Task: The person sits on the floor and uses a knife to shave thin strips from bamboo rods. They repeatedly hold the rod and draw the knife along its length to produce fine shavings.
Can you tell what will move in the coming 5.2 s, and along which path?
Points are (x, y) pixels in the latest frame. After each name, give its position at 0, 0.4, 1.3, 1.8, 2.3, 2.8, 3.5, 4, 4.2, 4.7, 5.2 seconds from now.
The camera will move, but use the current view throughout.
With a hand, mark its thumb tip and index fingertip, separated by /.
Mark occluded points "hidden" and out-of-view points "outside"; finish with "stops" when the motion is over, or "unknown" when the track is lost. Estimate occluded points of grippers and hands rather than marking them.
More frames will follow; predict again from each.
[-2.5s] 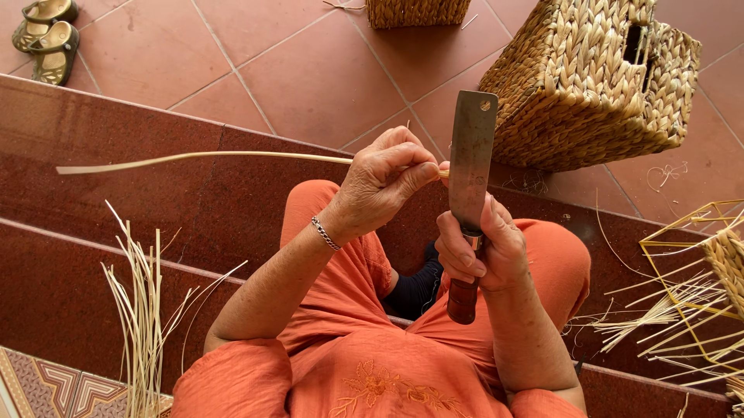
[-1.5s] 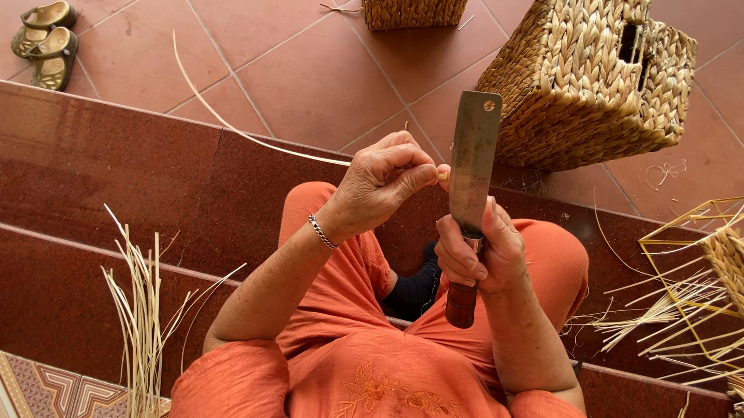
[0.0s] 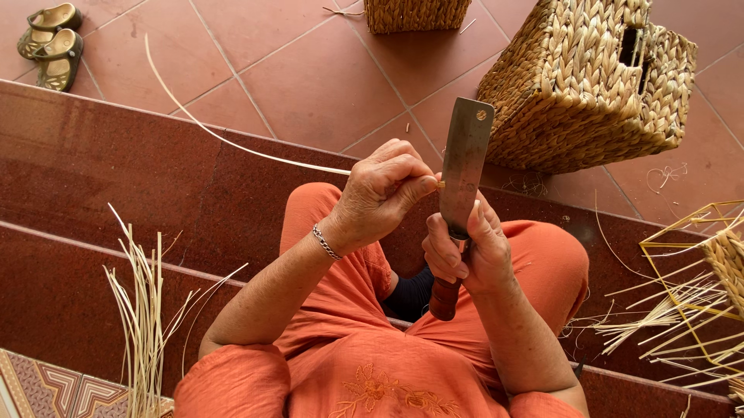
cleaver knife with wooden handle: (458, 207) (466, 205) (447, 205) (462, 201) (443, 205) (443, 204) (447, 225) (521, 194) (515, 190) (652, 319) (670, 380)
long thin bamboo strip: (262, 154) (288, 168) (265, 167) (290, 193) (273, 182) (299, 198) (312, 191) (305, 191) (322, 185) (357, 233) (346, 264)
left hand: (439, 183)/(429, 181) (427, 181)/(420, 179) (421, 183)/(410, 184) (424, 187)/(422, 183) (417, 189)/(406, 190) (423, 196)/(419, 195) (417, 234)/(418, 223) (419, 222)/(417, 213) (431, 230)/(431, 220) (428, 341)/(446, 339) (393, 383)/(391, 387)
right hand: (483, 206)/(440, 177) (492, 203)/(442, 172) (471, 196)/(427, 180) (483, 194)/(435, 176) (467, 189)/(418, 184) (471, 196)/(426, 193) (472, 213)/(418, 225) (485, 226)/(450, 209) (487, 214)/(455, 217) (514, 343)/(493, 344) (534, 387)/(512, 386)

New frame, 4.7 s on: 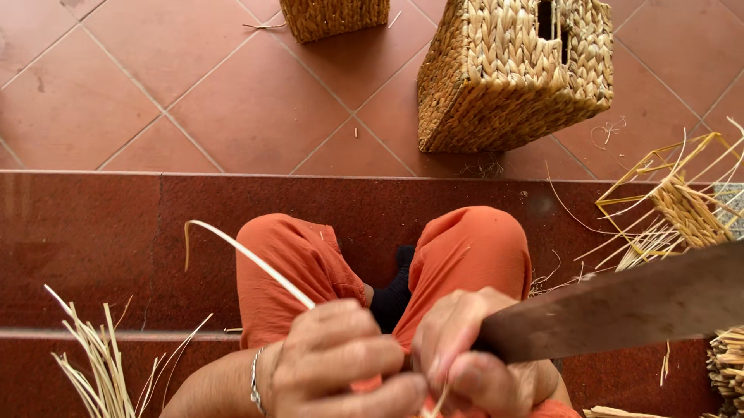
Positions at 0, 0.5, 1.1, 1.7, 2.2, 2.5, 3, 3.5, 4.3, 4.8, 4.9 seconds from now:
cleaver knife with wooden handle: (593, 316) (618, 381) (579, 260) (519, 152) (504, 144) (491, 206) (462, 132) (453, 124) (401, 143) (381, 139) (378, 140)
long thin bamboo strip: (285, 282) (287, 312) (401, 375) (274, 258) (297, 237) (340, 235) (351, 194) (315, 191) (353, 168) (343, 167) (339, 164)
pale split bamboo strip: hidden hidden hidden (429, 350) (397, 332) (416, 328) (423, 314) (408, 309) (409, 279) (388, 266) (382, 264)
left hand: (385, 378)/(400, 375) outside (402, 391)/(373, 372) (382, 284)/(376, 274) (350, 240)/(347, 231) (372, 238)/(361, 227) (352, 195)/(346, 196) (350, 192)/(345, 190) (348, 172)/(347, 168) (339, 172)/(339, 169) (337, 174)/(337, 171)
right hand: (463, 371)/(448, 370) outside/(470, 417) (525, 287)/(506, 306) (487, 153)/(481, 168) (516, 142)/(472, 124) (406, 225)/(410, 218) (422, 140)/(424, 153) (425, 123)/(429, 136) (371, 155)/(370, 162) (354, 136)/(359, 148) (350, 136)/(355, 148)

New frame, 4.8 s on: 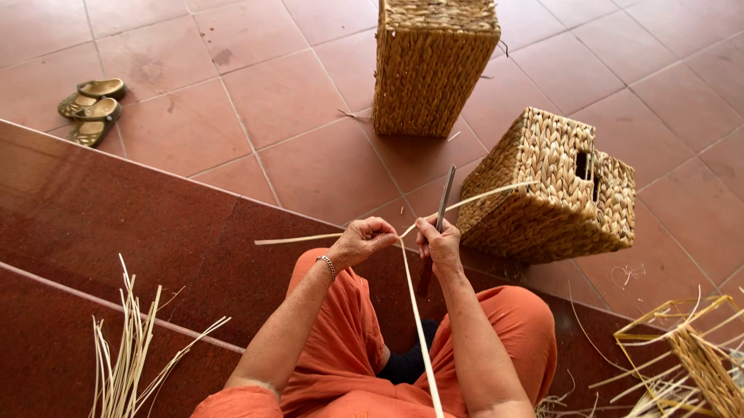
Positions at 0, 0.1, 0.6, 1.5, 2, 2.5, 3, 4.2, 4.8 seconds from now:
cleaver knife with wooden handle: (439, 223) (437, 223) (437, 210) (497, 277) outside (530, 254) (484, 210) (446, 223) (417, 220)
long thin bamboo strip: (403, 236) (400, 233) (392, 211) (448, 295) (466, 321) (459, 299) (435, 261) (429, 226) (435, 198)
pale split bamboo strip: (420, 331) (414, 328) (425, 312) (506, 389) (479, 389) (454, 390) (441, 364) (424, 354) (405, 342)
left hand: (400, 239)/(400, 237) (399, 239)/(398, 238) (386, 213)/(386, 215) (418, 319)/(413, 307) (387, 413)/(394, 416) (424, 320)/(421, 307) (406, 285)/(399, 281) (375, 255)/(372, 255) (371, 242)/(371, 245)
right hand: (418, 215)/(420, 225) (415, 214)/(417, 224) (426, 200)/(413, 204) (449, 305)/(436, 310) (454, 412)/outside (472, 270)/(468, 282) (452, 222)/(450, 233) (412, 235)/(410, 241) (394, 221)/(398, 229)

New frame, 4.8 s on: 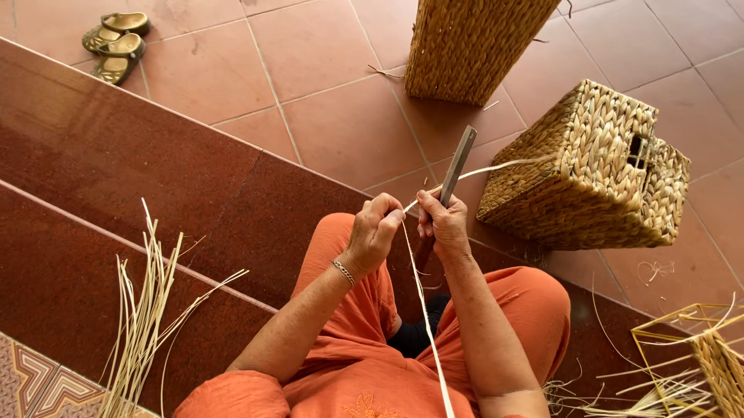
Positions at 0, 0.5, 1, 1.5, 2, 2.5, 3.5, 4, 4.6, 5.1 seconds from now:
cleaver knife with wooden handle: (446, 195) (446, 197) (478, 193) (428, 214) (394, 247) (421, 231) (410, 239) (438, 228) (441, 229) (428, 228)
long thin bamboo strip: (471, 173) (473, 172) (474, 185) (491, 150) (475, 172) (442, 195) (449, 195) (407, 215) (399, 221) (389, 230)
pale split bamboo strip: (427, 323) (419, 327) (398, 417) stops
left hand: (396, 214)/(396, 217) (392, 232)/(395, 245) (320, 230)/(351, 231) (382, 218)/(389, 215) (367, 232)/(374, 226) (323, 249)/(328, 251) (369, 234)/(367, 228) (336, 243)/(335, 239) (318, 256)/(321, 254) (342, 257)/(347, 242)
right hand: (422, 193)/(425, 202) (424, 189)/(426, 199) (455, 185)/(457, 192) (435, 200)/(415, 188) (392, 238)/(382, 214) (421, 223)/(416, 210) (410, 231)/(407, 216) (441, 220)/(440, 206) (443, 221)/(445, 211) (426, 224)/(430, 217)

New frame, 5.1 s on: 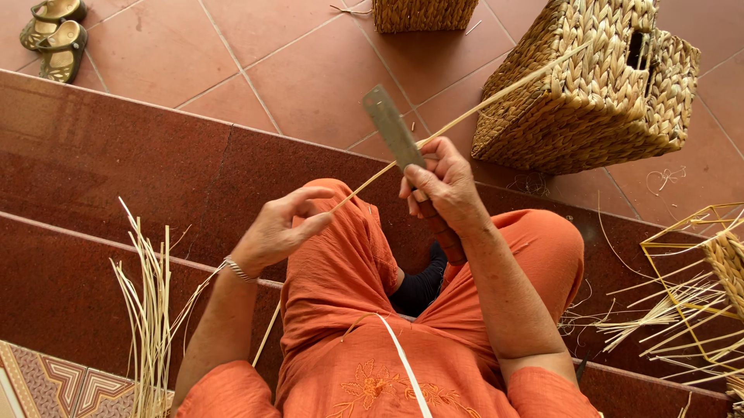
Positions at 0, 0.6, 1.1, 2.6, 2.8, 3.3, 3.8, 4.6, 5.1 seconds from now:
cleaver knife with wooden handle: (413, 171) (417, 167) (393, 191) (432, 162) (442, 159) (471, 151) (499, 142) (428, 174) (579, 155)
long thin bamboo strip: (372, 180) (375, 187) (364, 189) (355, 190) (345, 194) (325, 192) (303, 177) (378, 163) (329, 159)
left hand: (328, 217)/(331, 200) (343, 212)/(349, 214) (348, 203)/(352, 199) (328, 211)/(334, 213) (317, 214)/(323, 215) (289, 215)/(295, 216) (284, 192)/(296, 198) (331, 194)/(341, 204) (304, 169)/(309, 176)
right hand: (410, 166)/(413, 158) (414, 163)/(416, 157) (393, 185)/(391, 170) (432, 154)/(436, 144) (444, 149)/(448, 141) (470, 139)/(470, 134) (504, 133)/(495, 106) (429, 164)/(423, 122) (611, 129)/(628, 99)

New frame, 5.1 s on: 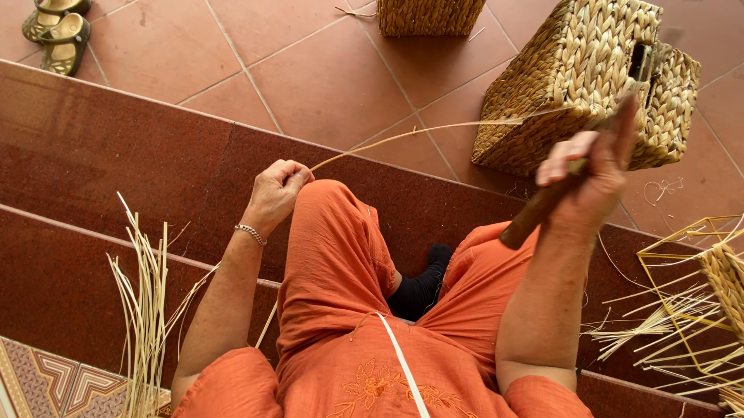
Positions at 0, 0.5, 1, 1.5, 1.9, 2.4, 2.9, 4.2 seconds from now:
cleaver knife with wooden handle: (581, 163) (468, 167) (511, 153) (553, 139) (435, 165) (439, 165) (502, 141) (415, 178)
long thin bamboo strip: (331, 160) (351, 153) (376, 152) (425, 111) (466, 102) (477, 126) (460, 138) (396, 117)
left hand: (306, 169)/(310, 176) (359, 149)/(361, 148) (330, 169)/(336, 176) (335, 167)/(346, 161) (367, 172)/(377, 162) (391, 179)/(394, 184) (368, 169)/(370, 177) (379, 147)/(385, 151)
right hand: (614, 138)/(632, 108) (472, 153)/(465, 117) (519, 133)/(511, 108) (571, 121)/(565, 94) (423, 168)/(415, 158) (416, 169)/(410, 162) (481, 139)/(478, 152) (392, 183)/(392, 180)

